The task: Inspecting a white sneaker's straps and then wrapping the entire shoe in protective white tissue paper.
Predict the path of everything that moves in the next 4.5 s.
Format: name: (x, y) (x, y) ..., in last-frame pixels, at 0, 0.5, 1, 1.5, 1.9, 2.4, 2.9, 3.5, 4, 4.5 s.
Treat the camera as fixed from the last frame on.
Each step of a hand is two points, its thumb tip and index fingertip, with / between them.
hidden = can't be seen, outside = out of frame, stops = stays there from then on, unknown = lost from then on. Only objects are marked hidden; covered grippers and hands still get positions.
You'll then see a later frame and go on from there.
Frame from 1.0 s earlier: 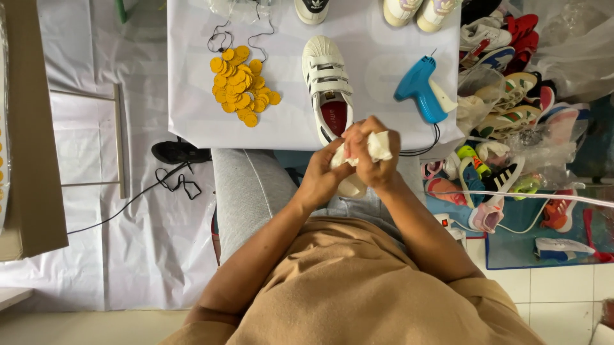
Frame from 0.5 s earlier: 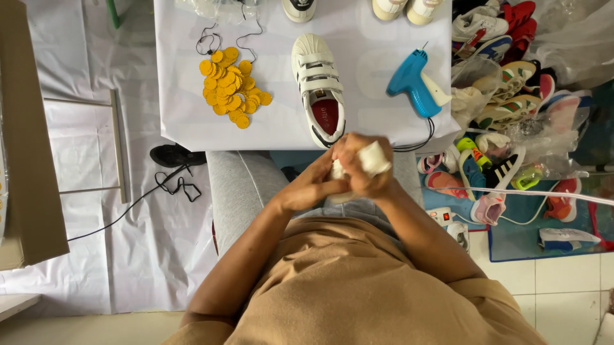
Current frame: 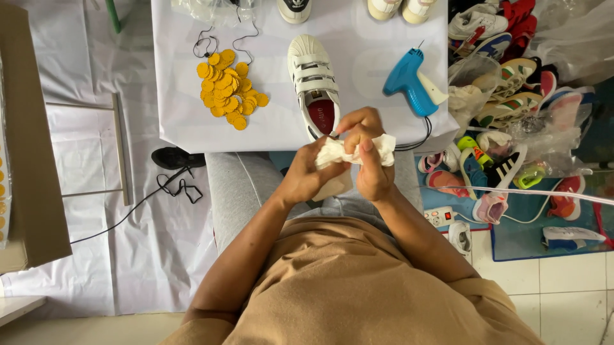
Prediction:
crumpled white tissue paper: (351, 157) (300, 145) (314, 130) (304, 151) (297, 160) (297, 174) (312, 179) (304, 164) (307, 166) (310, 172)
left hand: (347, 170)/(346, 157) (311, 139)/(307, 125) (336, 150)/(303, 113) (322, 144)/(317, 116) (312, 143)/(313, 130) (314, 143)/(307, 165) (333, 141)/(320, 170) (305, 124)/(306, 154) (311, 125)/(308, 157) (313, 129)/(308, 162)
right hand: (368, 143)/(353, 158) (322, 146)/(313, 131) (313, 156)/(333, 114) (306, 173)/(304, 141) (301, 181)/(297, 154) (297, 200)/(292, 161) (299, 201)/(303, 182) (290, 178)/(297, 162) (295, 183)/(302, 163) (296, 194)/(302, 171)

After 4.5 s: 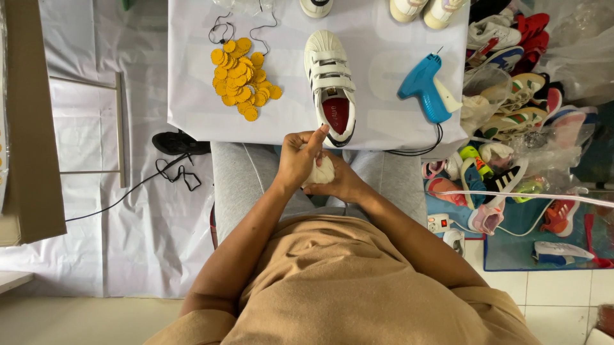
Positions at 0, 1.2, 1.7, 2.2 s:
crumpled white tissue paper: (320, 170) (382, 131) (388, 103) (388, 99)
white strap sneaker with black heel: (317, 7) (317, 7) outside outside
left hand: (328, 127)/(320, 159) (300, 78)/(297, 61) (320, 7)/outside (340, 17)/outside
right hand: (304, 191)/(311, 168) (364, 157)/(368, 128) (370, 126)/(370, 104) (366, 128)/(372, 100)

